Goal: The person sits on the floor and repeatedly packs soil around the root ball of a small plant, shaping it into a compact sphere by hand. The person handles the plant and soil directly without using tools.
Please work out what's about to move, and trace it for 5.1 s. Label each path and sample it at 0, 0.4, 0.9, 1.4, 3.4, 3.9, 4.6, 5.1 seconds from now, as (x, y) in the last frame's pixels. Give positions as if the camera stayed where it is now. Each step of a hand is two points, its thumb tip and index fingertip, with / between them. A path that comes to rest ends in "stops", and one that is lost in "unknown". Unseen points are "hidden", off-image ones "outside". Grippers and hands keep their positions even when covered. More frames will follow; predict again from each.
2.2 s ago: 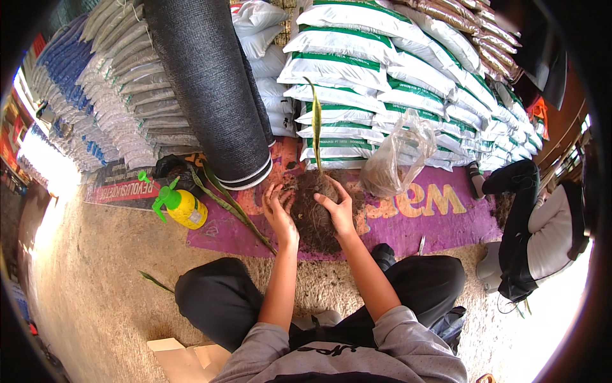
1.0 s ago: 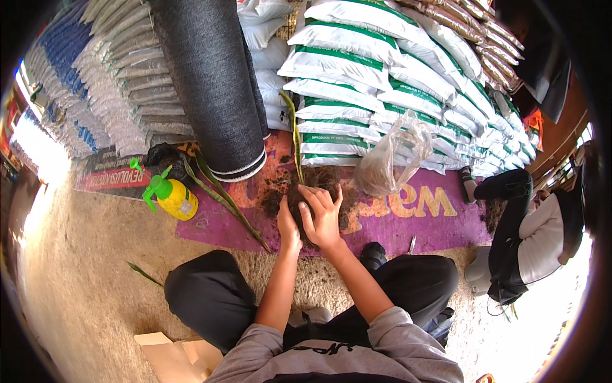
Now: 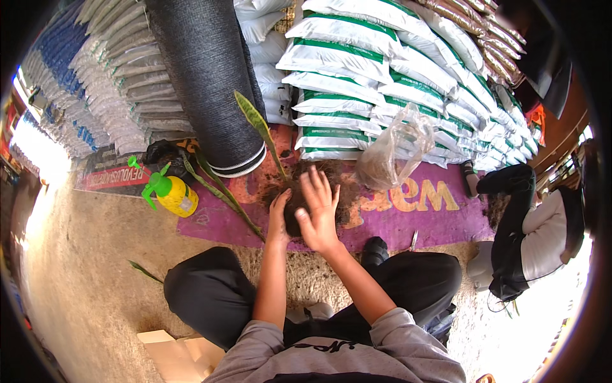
snake plant with soil root ball: (296, 202) (301, 196) (300, 198) (298, 203) (301, 197) (316, 190) (301, 191) (307, 190)
left hand: (285, 190)/(295, 186) (275, 188)/(293, 185) (276, 193)/(292, 182) (278, 191)/(292, 182) (282, 196)/(295, 188) (278, 194)/(282, 180) (280, 190)/(295, 178) (281, 189)/(298, 178)
right hand: (291, 212)/(306, 176) (295, 207)/(309, 176) (295, 206)/(306, 179) (290, 210)/(307, 177) (299, 203)/(306, 180) (306, 194)/(318, 171) (299, 201)/(314, 172) (299, 200)/(317, 172)

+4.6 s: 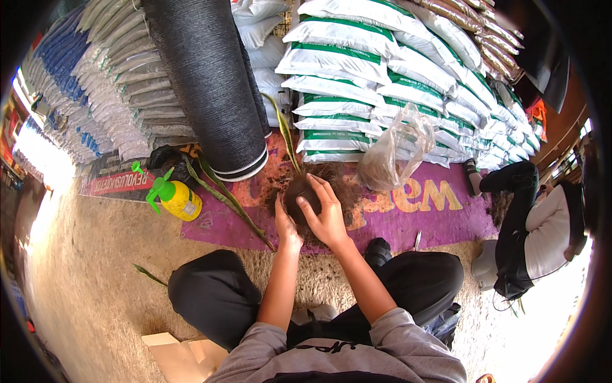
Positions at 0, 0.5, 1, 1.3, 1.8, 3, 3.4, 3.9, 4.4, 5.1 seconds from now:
snake plant with soil root ball: (300, 193) (305, 192) (305, 202) (302, 201) (303, 207) (295, 205) (304, 208) (303, 210) (297, 210) (293, 212)
left hand: (279, 193)/(294, 181) (280, 192)/(297, 181) (289, 196)/(302, 193) (293, 198)/(301, 194) (285, 197)/(302, 192) (277, 191)/(294, 183) (291, 194)/(306, 187) (290, 198)/(292, 195) (282, 196)/(295, 192) (277, 197)/(290, 194)
right hand: (298, 203)/(312, 175) (298, 202)/(314, 174) (302, 207)/(308, 186) (302, 209)/(307, 183) (304, 215)/(305, 192) (322, 185)/(334, 161) (311, 182)/(320, 161) (319, 184)/(326, 166) (359, 180)/(338, 161) (332, 194)/(345, 162)

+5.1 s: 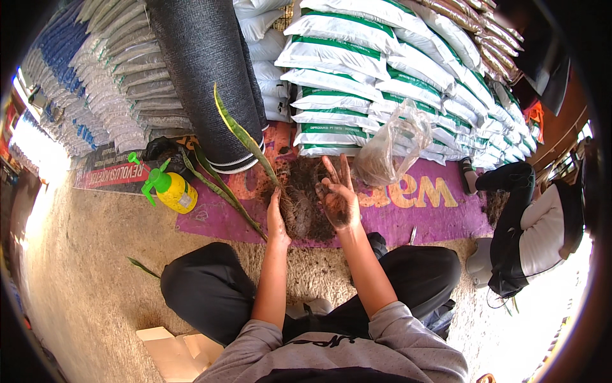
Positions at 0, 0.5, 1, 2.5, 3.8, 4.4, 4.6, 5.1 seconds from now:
snake plant with soil root ball: (291, 204) (294, 202) (305, 192) (293, 199) (299, 189) (292, 197) (288, 199) (300, 206)
left hand: (275, 189)/(287, 186) (279, 189)/(293, 182) (278, 188)/(288, 179) (271, 192)/(290, 182) (275, 191)/(290, 184) (270, 192)/(291, 181) (271, 190)/(291, 177) (284, 194)/(303, 185)
right hand: (331, 186)/(344, 155) (300, 196)/(304, 172) (300, 194)/(311, 174) (285, 212)/(292, 184) (297, 197)/(310, 174) (292, 205)/(296, 180) (296, 199)/(299, 173) (306, 187)/(320, 163)

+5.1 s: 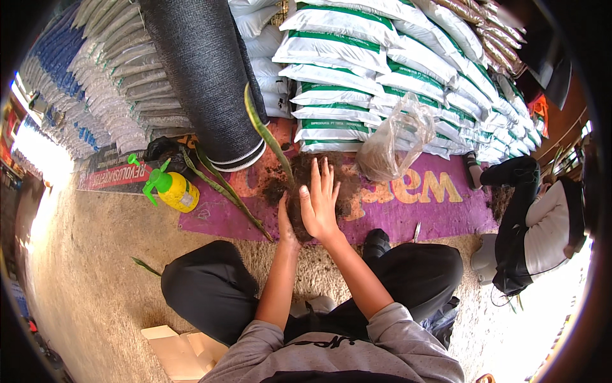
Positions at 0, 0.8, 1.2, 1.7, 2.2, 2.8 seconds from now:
snake plant with soil root ball: (298, 204) (286, 198) (290, 198) (289, 199) (305, 188) (287, 198)
left hand: (283, 192)/(302, 183) (265, 193)/(282, 182) (266, 187)/(286, 175) (271, 191)/(289, 184) (262, 188)/(276, 177) (269, 186)/(284, 180)
right hand: (304, 185)/(319, 160) (289, 204)/(295, 177) (295, 201)/(297, 181) (280, 216)/(286, 192) (296, 198)/(308, 172) (284, 209)/(283, 191)

